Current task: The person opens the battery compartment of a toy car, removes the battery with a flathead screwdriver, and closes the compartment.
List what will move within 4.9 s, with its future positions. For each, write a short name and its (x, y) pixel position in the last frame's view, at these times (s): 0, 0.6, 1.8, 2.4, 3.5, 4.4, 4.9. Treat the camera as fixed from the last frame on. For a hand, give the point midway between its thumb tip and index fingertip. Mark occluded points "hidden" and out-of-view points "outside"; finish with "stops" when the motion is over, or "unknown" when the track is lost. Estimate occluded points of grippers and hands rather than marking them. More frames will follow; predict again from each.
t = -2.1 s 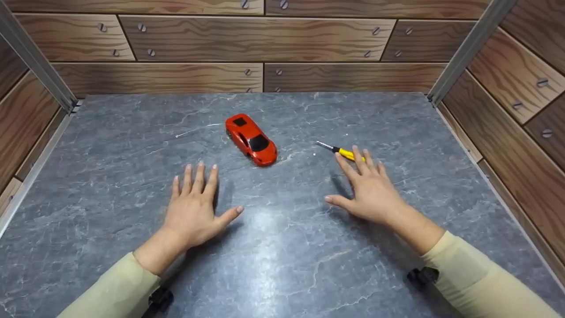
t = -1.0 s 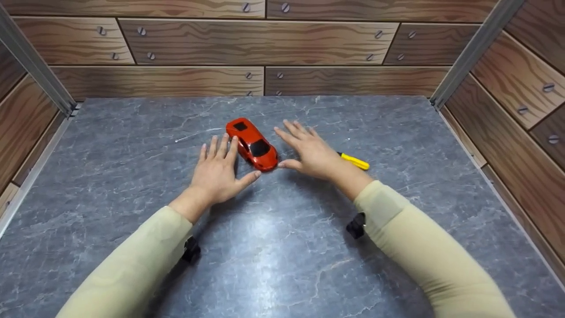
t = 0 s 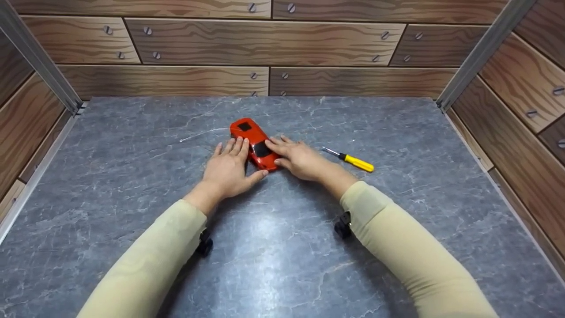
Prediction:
red toy car: (255, 145) (260, 150) (269, 162) (274, 168) (282, 184) (287, 188) (286, 187)
left hand: (266, 159) (270, 165) (278, 175) (282, 183) unknown
right hand: (278, 157) (283, 163) (293, 175) (297, 184) (305, 201) (309, 208) unknown

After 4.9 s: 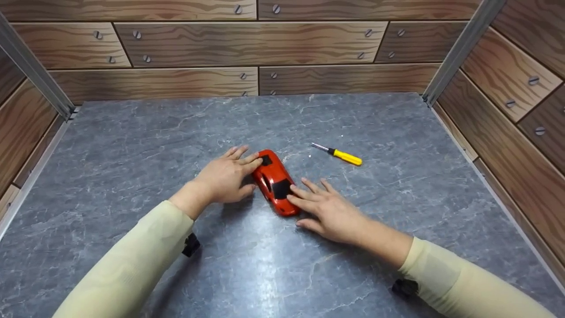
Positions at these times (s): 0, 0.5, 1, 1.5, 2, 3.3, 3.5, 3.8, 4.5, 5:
left hand: (268, 178) (261, 192) (262, 204) (254, 199) (258, 201) (261, 196) (261, 193) (260, 187) (256, 179) (256, 174)

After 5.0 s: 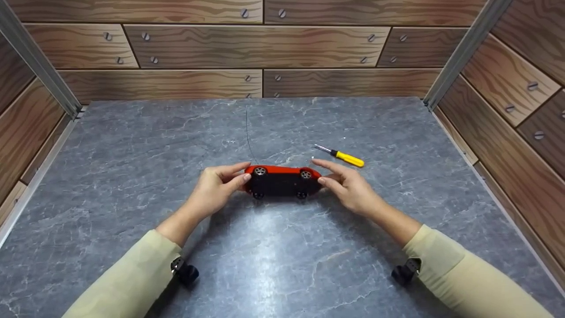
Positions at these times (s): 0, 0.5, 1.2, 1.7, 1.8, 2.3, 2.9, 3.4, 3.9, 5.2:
left hand: (260, 174) (261, 176) (260, 181) (259, 179) (259, 179) (259, 178) (259, 179) (254, 180) (261, 196) (269, 218)
right hand: (323, 175) (324, 180) (320, 183) (318, 181) (318, 180) (317, 178) (316, 177) (323, 176) (317, 194) (309, 180)

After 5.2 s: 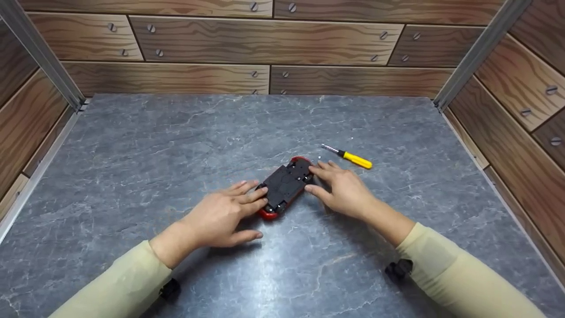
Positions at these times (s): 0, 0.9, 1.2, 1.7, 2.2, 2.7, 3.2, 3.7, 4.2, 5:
left hand: (274, 220) (287, 232) (290, 234) (292, 235) (294, 233) (284, 193) (280, 185) stops
right hand: (315, 181) (301, 170) (299, 169) (296, 169) (295, 168) (301, 170) (302, 175) (299, 180) stops

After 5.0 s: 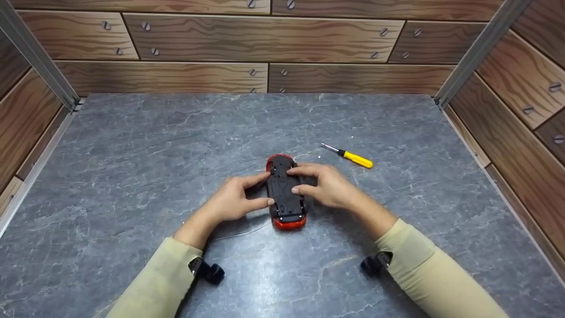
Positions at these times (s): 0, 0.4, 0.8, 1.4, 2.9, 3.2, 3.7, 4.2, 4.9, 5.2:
black battery cover: (285, 189) (285, 190) (285, 189) (285, 189) (285, 186) (286, 185) (286, 185) (285, 180) (319, 165) (329, 168)
right hand: (298, 184) (298, 185) (298, 186) (298, 187) (299, 183) (303, 179) (302, 178) (302, 176) (338, 169) (347, 173)

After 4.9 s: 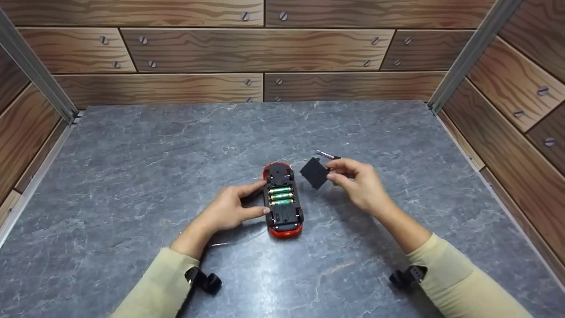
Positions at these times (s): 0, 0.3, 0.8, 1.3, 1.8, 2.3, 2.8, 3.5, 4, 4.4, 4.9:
black battery cover: (314, 172) (324, 175) (328, 182) stops
right hand: (333, 176) (343, 179) (346, 186) (346, 187) (346, 189) (344, 190) (344, 191) (360, 169) (363, 157) (357, 161) (354, 167)

